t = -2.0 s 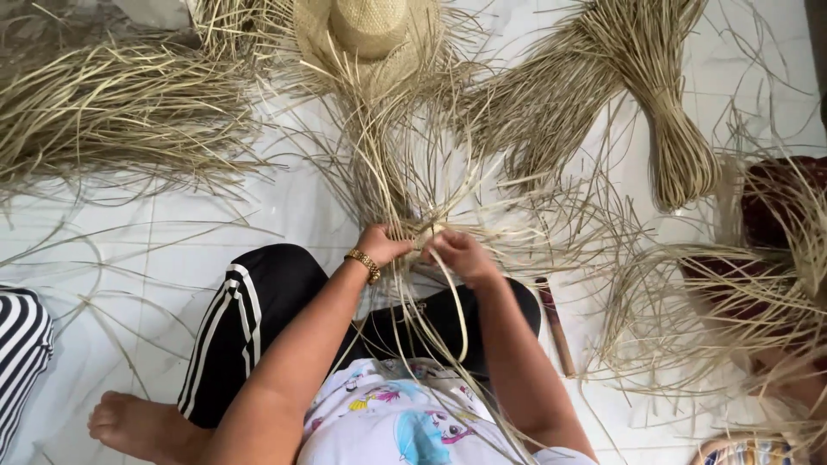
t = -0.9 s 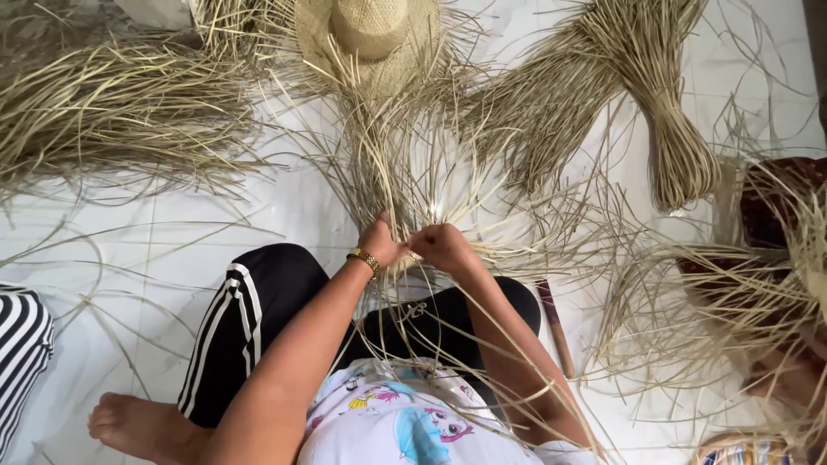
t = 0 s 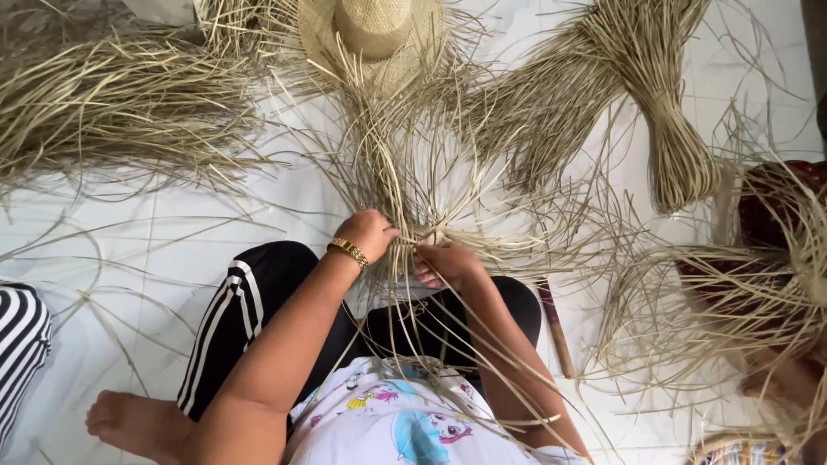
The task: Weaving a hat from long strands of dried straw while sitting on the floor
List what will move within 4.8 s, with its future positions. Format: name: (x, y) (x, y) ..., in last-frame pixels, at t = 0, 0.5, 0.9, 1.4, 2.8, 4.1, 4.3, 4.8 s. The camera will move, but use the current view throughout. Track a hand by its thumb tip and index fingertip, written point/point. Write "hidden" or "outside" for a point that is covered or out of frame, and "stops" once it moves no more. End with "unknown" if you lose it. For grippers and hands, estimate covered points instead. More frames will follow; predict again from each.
left hand: (398, 234)/(387, 235) (402, 249)/(386, 248) (397, 240)/(396, 238) (403, 239)/(400, 236) (402, 233)/(401, 233) (399, 237)/(400, 236) (397, 239)/(389, 236) (407, 230)/(408, 229)
right hand: (416, 243)/(416, 261) (415, 254)/(414, 260) (419, 241)/(421, 246) (418, 230)/(433, 237) (402, 244)/(402, 239) (414, 236)/(419, 235) (415, 239)/(422, 236) (414, 233)/(420, 221)

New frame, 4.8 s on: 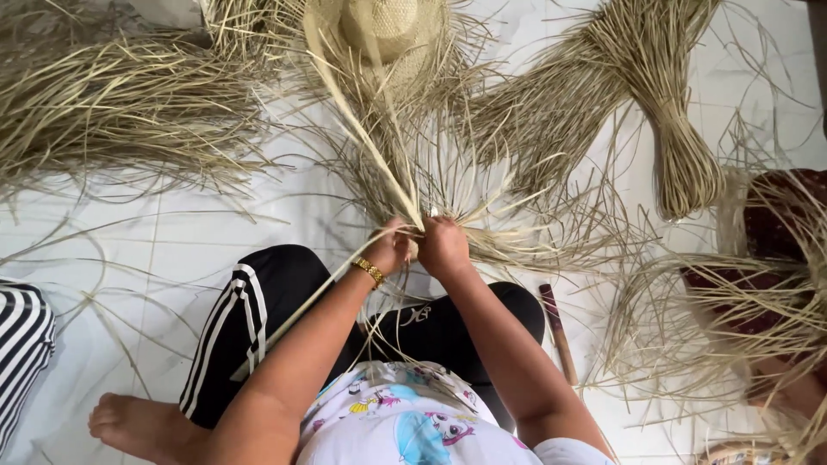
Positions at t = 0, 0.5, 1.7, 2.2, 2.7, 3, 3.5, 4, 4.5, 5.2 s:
left hand: (410, 235)/(411, 234) (413, 237)/(413, 235) (413, 241)/(409, 243) (416, 239)/(409, 244) (411, 237)/(409, 249) (408, 246)/(405, 250) (417, 251)/(409, 249) (408, 247)/(403, 246) (408, 244)/(407, 241) (404, 239)/(395, 242)
right hand: (417, 238)/(423, 226) (423, 248)/(427, 247) (415, 252)/(419, 243) (418, 248)/(424, 242) (418, 239)/(425, 239) (417, 250)/(421, 247) (427, 242)/(425, 240) (422, 246)/(420, 245) stops

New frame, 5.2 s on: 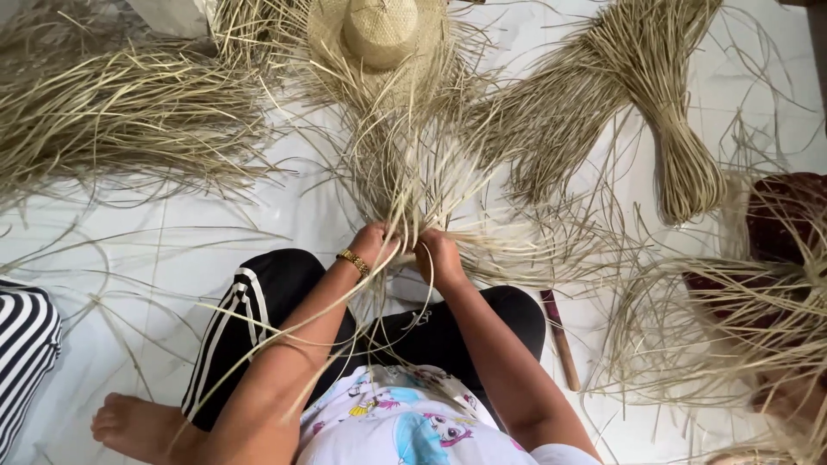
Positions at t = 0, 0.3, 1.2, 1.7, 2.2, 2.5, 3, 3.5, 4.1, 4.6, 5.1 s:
partly woven straw hat with long loose strands: (408, 238) (415, 237) (417, 237) (415, 237) (412, 234) (421, 236) (408, 231) (413, 230) (414, 237) (425, 240) (425, 236)
left hand: (403, 242)/(395, 245) (405, 246)/(401, 250) (411, 254)/(406, 251) (408, 257)/(404, 249) (405, 246)/(397, 249) (424, 242)/(405, 251) (420, 254)/(400, 256) (423, 246)/(411, 243) (403, 240)/(391, 223) (405, 235)/(399, 229) (405, 254)/(394, 252)
right hand: (412, 242)/(417, 248) (415, 240)/(421, 238) (415, 235)/(415, 243) (410, 251)/(410, 243) (417, 244)/(414, 247) (541, 353)/(399, 283) (409, 247)/(409, 230) (419, 240)/(416, 237) (391, 263)/(384, 247) (418, 243)/(415, 264) (414, 252)/(413, 259)

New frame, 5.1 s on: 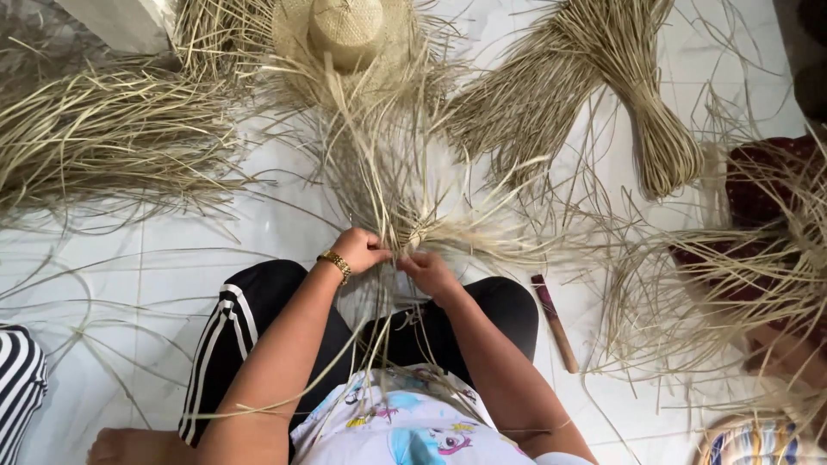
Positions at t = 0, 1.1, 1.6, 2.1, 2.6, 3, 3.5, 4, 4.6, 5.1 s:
left hand: (390, 256)/(379, 255) (391, 248)/(393, 245) (386, 245)/(387, 243) (390, 248)/(389, 245) (395, 235)/(394, 243) (396, 240)/(397, 239) (402, 249)/(399, 245) stops
right hand: (399, 253)/(399, 260) (394, 248)/(397, 248) (412, 256)/(401, 243) (402, 246)/(410, 226) (405, 246)/(407, 245) (403, 242)/(412, 239) (408, 259)/(408, 260) (406, 250)/(406, 243) (416, 232)/(412, 242) (409, 237)/(412, 234)

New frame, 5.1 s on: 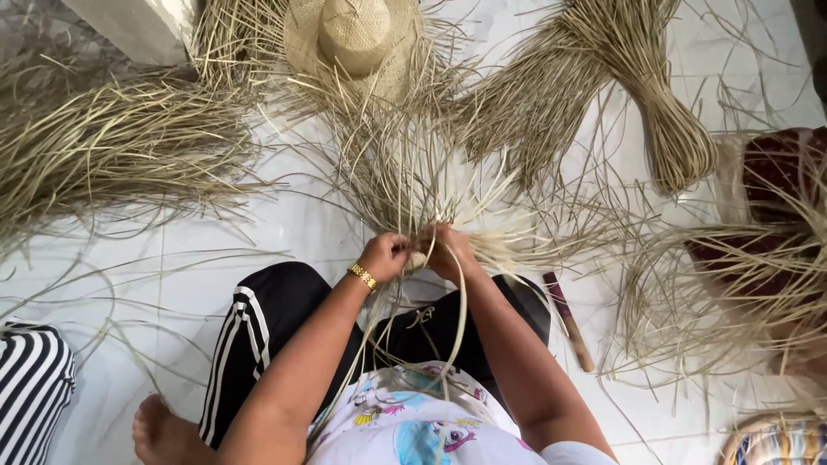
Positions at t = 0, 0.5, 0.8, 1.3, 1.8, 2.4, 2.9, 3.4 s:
partly woven straw hat with long loose strands: (417, 245) (415, 243) (412, 241) (412, 240) (417, 242) (415, 238) (420, 227) (414, 239)
left hand: (413, 254)/(411, 250) (408, 251)/(403, 253) (401, 253)/(403, 247) (403, 250)/(394, 252) (410, 257)/(409, 254) (405, 251)/(392, 250) (411, 235)/(401, 254) (410, 252)/(401, 253)
right hand: (417, 236)/(420, 233) (419, 250)/(422, 243) (416, 246)/(416, 246) (410, 245)/(411, 245) (419, 246)/(417, 245) (408, 246)/(410, 244) (460, 310)/(403, 272) (413, 247)/(411, 248)

